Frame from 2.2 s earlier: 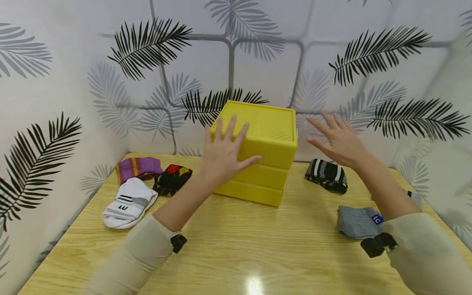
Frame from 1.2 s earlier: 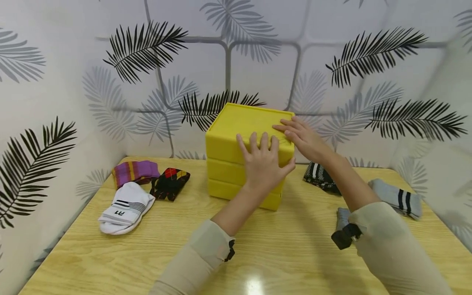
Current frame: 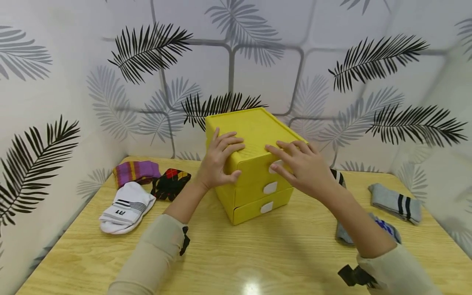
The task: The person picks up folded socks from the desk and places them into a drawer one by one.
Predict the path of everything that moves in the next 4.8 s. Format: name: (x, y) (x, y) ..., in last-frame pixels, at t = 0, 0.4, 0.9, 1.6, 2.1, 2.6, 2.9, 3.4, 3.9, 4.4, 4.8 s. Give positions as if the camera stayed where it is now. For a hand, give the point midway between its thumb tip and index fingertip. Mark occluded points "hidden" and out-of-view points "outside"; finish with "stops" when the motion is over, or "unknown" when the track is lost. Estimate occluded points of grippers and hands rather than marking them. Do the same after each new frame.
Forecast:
yellow three-drawer cabinet: (254, 157) (256, 160) (255, 156) (254, 154) (258, 155) (257, 150) stops
left hand: (245, 157) (251, 159) (250, 155) (239, 150) (244, 161) (242, 155) (242, 154) (238, 129) (236, 123) unknown
right hand: (268, 156) (278, 146) (277, 147) (273, 152) (276, 160) (272, 156) (272, 155) (272, 156) (270, 156) (256, 167) (254, 159)

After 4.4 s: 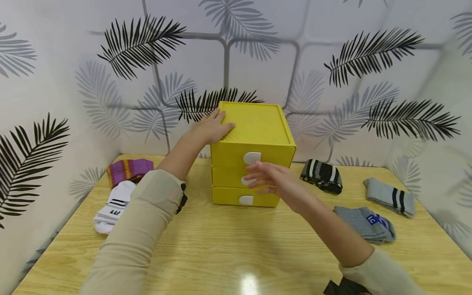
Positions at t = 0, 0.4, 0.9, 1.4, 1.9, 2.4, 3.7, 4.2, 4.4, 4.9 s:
yellow drawer with white handle: (251, 157) (251, 157) (250, 160) (250, 164) (250, 165) (251, 172) (255, 183) (255, 186) stops
right hand: (252, 163) (250, 156) (249, 155) (250, 165) (250, 175) (250, 184) (252, 201) (250, 209) (251, 214) (253, 223)

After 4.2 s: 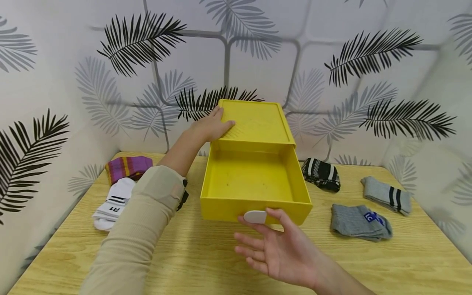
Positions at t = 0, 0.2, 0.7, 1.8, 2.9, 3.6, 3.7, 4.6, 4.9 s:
yellow drawer with white handle: (255, 184) (256, 187) (259, 193) stops
gray socks with blue markings: (361, 222) (361, 222) (361, 222) (360, 223) (351, 225) (350, 227) (350, 226) (344, 200) (342, 192)
right hand: (252, 207) (253, 212) (255, 221) (343, 210) (338, 207) (344, 207) (344, 206) (344, 182) (345, 175)

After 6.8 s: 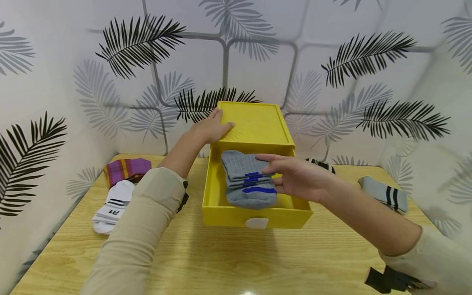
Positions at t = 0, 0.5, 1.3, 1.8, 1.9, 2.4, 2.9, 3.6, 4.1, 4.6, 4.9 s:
gray socks with blue markings: (247, 179) (234, 180) stops
black socks with white stripes: (322, 166) (322, 166) (322, 166) (322, 166) (322, 166) (313, 170) (318, 175) (317, 191) (320, 193) (322, 197) (322, 199)
right hand: (259, 162) (245, 167) (261, 170) (306, 143) (311, 147) (308, 174) (306, 185) (308, 180) (312, 186) stops

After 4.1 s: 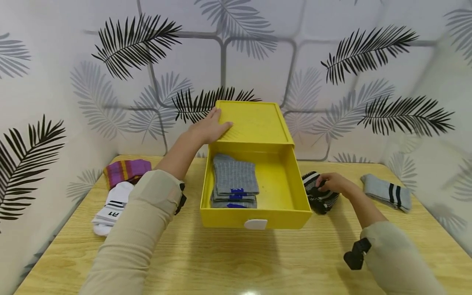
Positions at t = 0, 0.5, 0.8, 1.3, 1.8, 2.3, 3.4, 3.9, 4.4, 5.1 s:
black socks with white stripes: (319, 193) (322, 197) (322, 199) (321, 199) (322, 197) (328, 189) (335, 167) (334, 153) (315, 142) (271, 181)
right hand: (313, 185) (310, 187) (311, 187) (314, 188) (317, 188) (327, 179) (339, 158) (338, 143) (326, 133) (275, 171)

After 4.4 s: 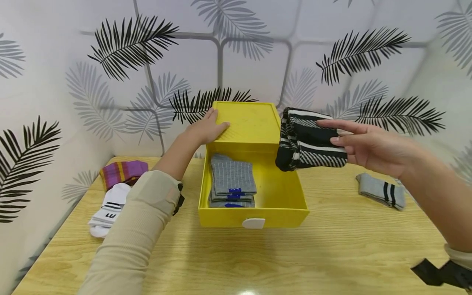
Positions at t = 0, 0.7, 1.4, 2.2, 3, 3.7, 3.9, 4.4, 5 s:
yellow drawer with white handle: (257, 191) (257, 191) (257, 191) (257, 191) (253, 190) (252, 175) (250, 171) (249, 164) (248, 157)
black socks with white stripes: (310, 140) (268, 179) (267, 184) (262, 155) (262, 155) (262, 155) (262, 155) (262, 155) hidden
right hand: (321, 132) (271, 171) (272, 169) (245, 227) (248, 208) (247, 184) (246, 179) (244, 166) (244, 156)

